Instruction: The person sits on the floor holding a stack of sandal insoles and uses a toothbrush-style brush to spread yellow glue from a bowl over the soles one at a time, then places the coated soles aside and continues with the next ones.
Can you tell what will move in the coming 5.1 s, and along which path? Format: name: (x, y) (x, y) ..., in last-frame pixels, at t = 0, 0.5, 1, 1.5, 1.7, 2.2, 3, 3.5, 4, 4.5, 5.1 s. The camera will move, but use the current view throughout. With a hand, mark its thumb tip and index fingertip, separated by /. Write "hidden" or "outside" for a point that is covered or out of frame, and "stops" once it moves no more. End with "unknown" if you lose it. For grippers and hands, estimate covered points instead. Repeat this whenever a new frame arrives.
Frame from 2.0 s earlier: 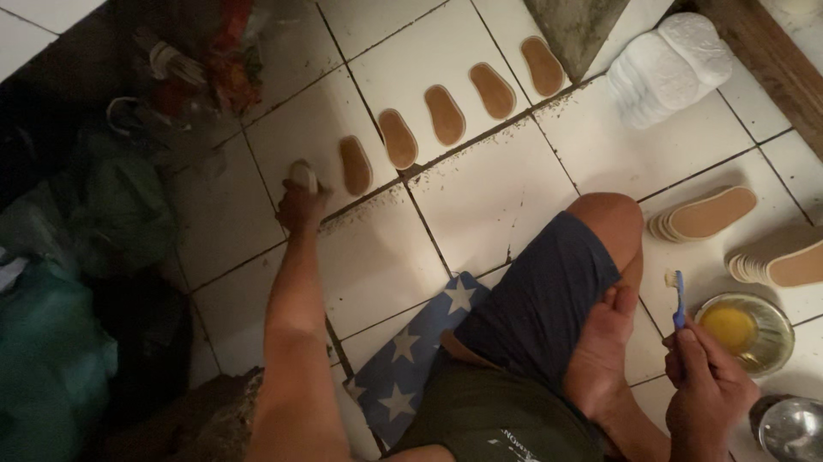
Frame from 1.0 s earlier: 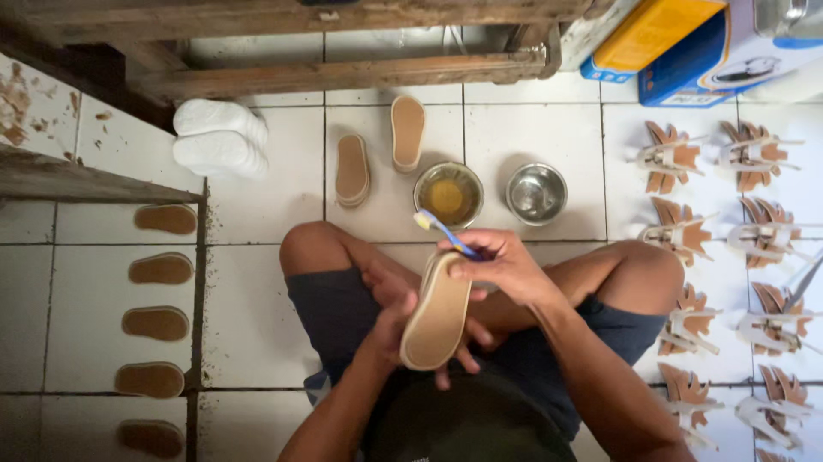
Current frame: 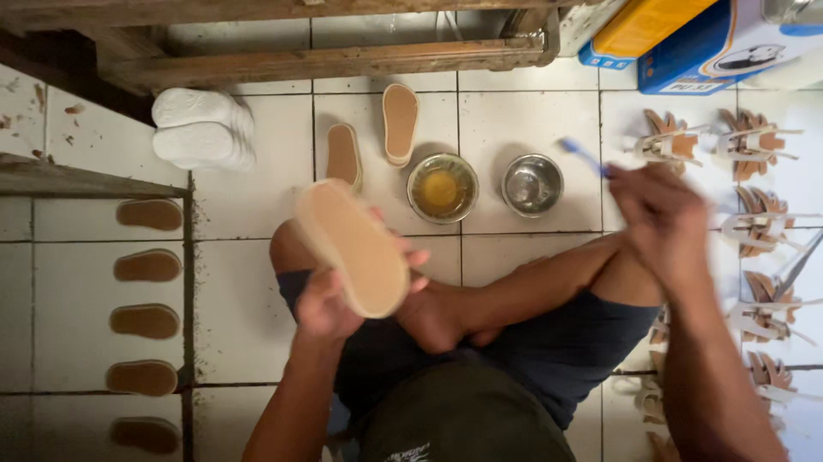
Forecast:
blue toothbrush: (589, 159) (525, 265) (545, 301) (522, 268) (544, 271) (492, 322) (506, 334) (503, 366) (553, 305) (503, 351) (522, 314)
stack of tan insoles: (354, 249) (493, 281) (495, 325) (490, 270) (485, 287) (500, 269) (474, 296) (483, 282) (472, 361) (466, 347) (437, 270)
left hand: (336, 276)/(379, 212) (464, 316)/(520, 263) (467, 380)/(515, 308) (527, 306)/(475, 256) (524, 309)/(468, 281) (525, 293)/(495, 248) (455, 357)/(505, 286) (466, 327)/(527, 271) (525, 369)/(458, 343) (510, 345)/(435, 321) (465, 298)/(446, 225)
right hand: (617, 192)/(617, 178) (571, 276)/(570, 253) (586, 297)/(594, 282) (561, 283)/(559, 261) (575, 290)/(572, 287) (528, 324)/(532, 307) (544, 331)/(542, 315) (550, 355)/(541, 344) (589, 323)/(600, 301) (549, 356)/(556, 336) (543, 329)/(535, 300)

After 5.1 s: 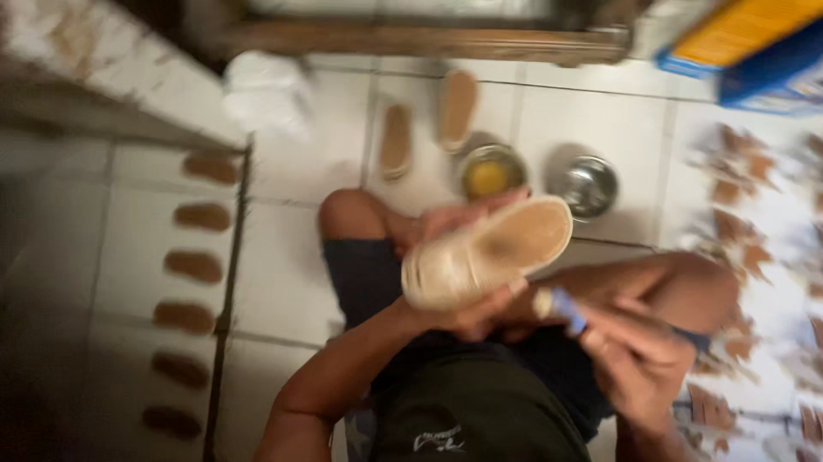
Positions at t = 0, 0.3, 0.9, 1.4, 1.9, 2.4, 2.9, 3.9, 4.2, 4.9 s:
blue toothbrush: (567, 311) (464, 219) (378, 211) (408, 209) (393, 245) (503, 190) (517, 210) (567, 282) (564, 252) (529, 303)
stack of tan insoles: (486, 253) (341, 248) outside outside (377, 298) (427, 271) (394, 236) (511, 308) (500, 255) (531, 260)
tan insole: hidden (346, 234) outside outside outside stops
left hand: (511, 286)/(503, 209) (342, 262)/(339, 234) outside (179, 450)/outside (379, 279)/(407, 287) (419, 291)/(451, 240) (385, 262)/(414, 210) (477, 351)/(542, 304) (544, 281)/(507, 219) (567, 287)/(530, 243)
right hand: (588, 329)/(583, 299) (489, 242)/(479, 225) (408, 230)/(398, 223) (434, 226)/(425, 221) (407, 269)/(397, 238) (516, 202)/(513, 191) (590, 209)/(583, 193) (612, 286)/(614, 280) (596, 276)/(605, 255) (543, 322)/(552, 329)

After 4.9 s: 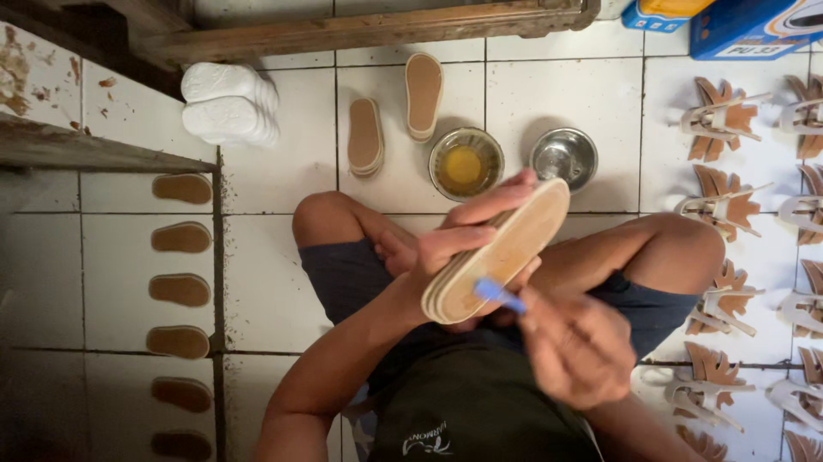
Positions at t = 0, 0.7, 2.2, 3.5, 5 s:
blue toothbrush: (502, 296) (509, 331) (566, 290) (423, 163) (460, 229)
stack of tan insoles: (496, 253) (477, 274) (474, 326) outside (483, 312)
left hand: (539, 276)/(489, 237) (461, 343)/(508, 265) (523, 327)/(455, 309) outside (451, 293)/(503, 286)
right hand: (520, 314)/(526, 323) (550, 323)/(544, 309) (598, 309)/(609, 317) (446, 179)/(442, 180) (471, 251)/(463, 237)

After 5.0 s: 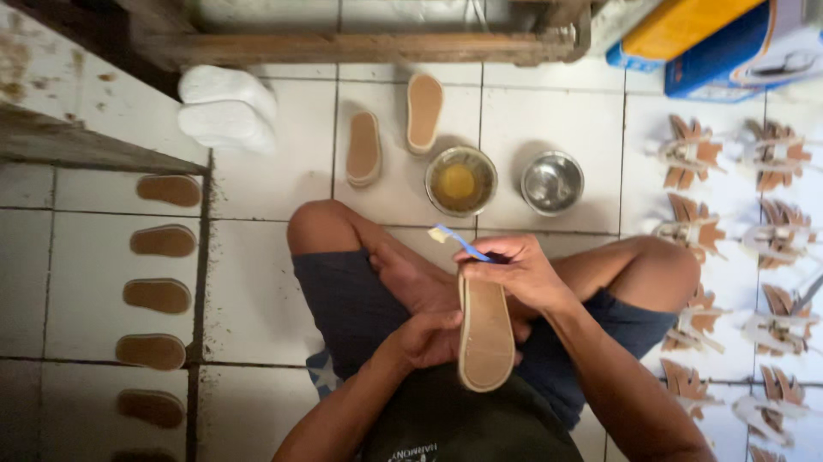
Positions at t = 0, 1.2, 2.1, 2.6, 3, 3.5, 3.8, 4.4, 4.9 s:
blue toothbrush: (463, 245) (614, 189) (554, 303) (534, 299) (503, 326) (517, 339) (516, 358) (546, 317) (526, 328)
stack of tan insoles: (485, 327) (419, 245) (496, 321) (516, 294) (520, 269) (491, 306) (499, 286) (503, 321) (489, 332)
left hand: (456, 307)/(504, 302) (395, 271)/(443, 220) (475, 378)/(524, 308) (553, 316)/(507, 278) (554, 292)/(521, 256) (469, 372)/(516, 296) (478, 349)/(522, 281) (550, 343)/(498, 292) (530, 326)/(492, 305)
right hand: (473, 266)/(465, 253) (642, 225)/(644, 203) (593, 296)/(602, 283) (568, 309)/(575, 292) (528, 337)/(535, 335) (556, 335)/(556, 321) (556, 350)/(553, 337) (588, 336)/(596, 315) (571, 346)/(585, 339)

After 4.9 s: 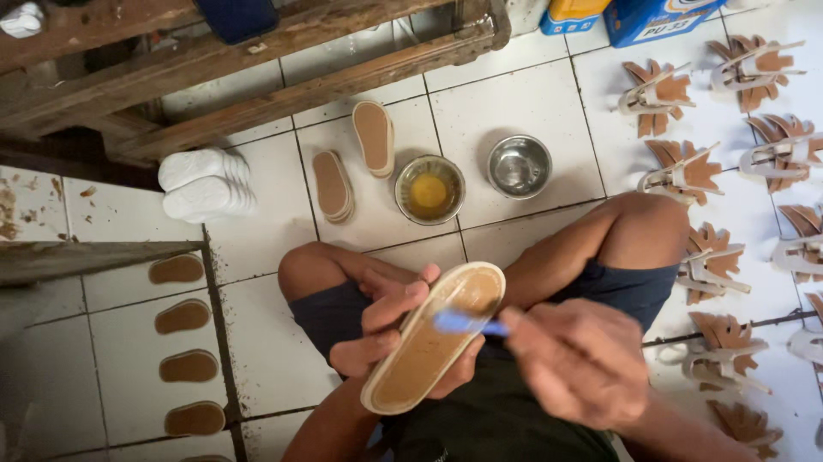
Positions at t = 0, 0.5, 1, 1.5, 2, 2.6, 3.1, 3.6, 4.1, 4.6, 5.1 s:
blue toothbrush: (471, 325) (487, 328) (522, 272) (481, 208) (478, 192) (442, 182) (518, 202) (472, 336) (493, 271) (524, 240) (492, 285)
stack of tan insoles: (433, 338) (430, 318) (385, 241) (196, 194) (202, 206) (327, 244) (397, 239) (428, 270) (420, 278) (458, 276) (459, 257)
tan insole: hidden hidden (398, 223) (184, 168) (191, 161) stops
left hand: (477, 321)/(426, 311) (477, 296)/(409, 302) (411, 258)/(393, 228) (194, 174)/(189, 173) (193, 187)/(195, 189) (328, 248)/(336, 233) (382, 283)/(392, 210) (406, 322)/(435, 225) (469, 311)/(421, 242) (480, 292)/(444, 264) (507, 282)/(461, 237)
right hand: (522, 331)/(525, 322) (529, 332)/(522, 311) (545, 288)/(540, 268) (505, 230)/(498, 215) (498, 209)/(494, 192) (461, 191)/(453, 184) (555, 207)/(548, 185) (513, 314)/(507, 304) (535, 277)/(536, 271) (558, 252)/(557, 234) (518, 293)/(512, 271)

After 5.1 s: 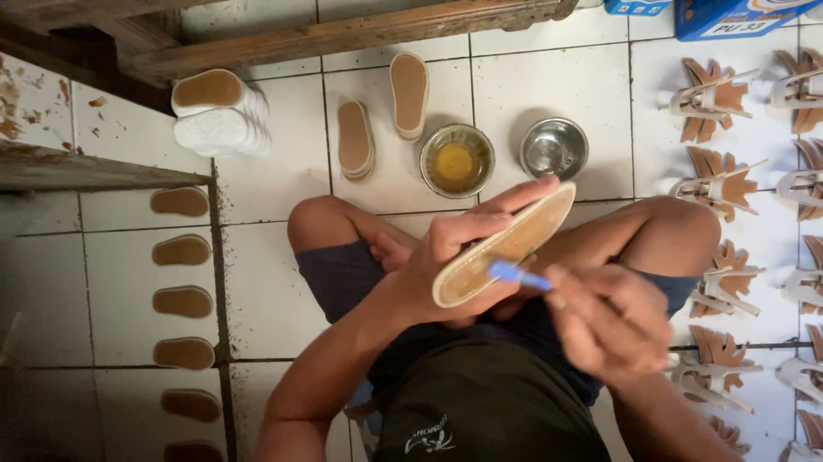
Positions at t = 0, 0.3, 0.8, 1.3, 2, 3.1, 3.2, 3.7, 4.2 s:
blue toothbrush: (521, 276) (512, 285) (508, 329) (567, 295) (500, 314) (504, 188) (493, 190) (473, 188) (506, 201)
stack of tan insoles: (504, 245) (484, 305) (486, 257) (467, 260) (444, 299) (251, 181) (252, 179) (246, 174) (246, 174)
short stack of tan insoles: (355, 139) (355, 139) (355, 139) (355, 139) (355, 139) (355, 139) (355, 139) (355, 139) (348, 122)
left hand: (540, 276)/(510, 224) (462, 356)/(514, 295) (458, 327)/(504, 248) (485, 297)/(493, 212) (414, 295)/(471, 249) (234, 179)/(216, 179) (235, 177)/(209, 177) (274, 159)/(247, 153) (377, 139)/(361, 120)
right hand: (546, 288)/(547, 266) (549, 286)/(553, 268) (550, 323)/(544, 309) (601, 302)/(607, 282) (553, 322)/(561, 307) (527, 214)/(523, 203) (516, 212)/(512, 199) (494, 208)/(491, 192) (524, 222)/(523, 205)

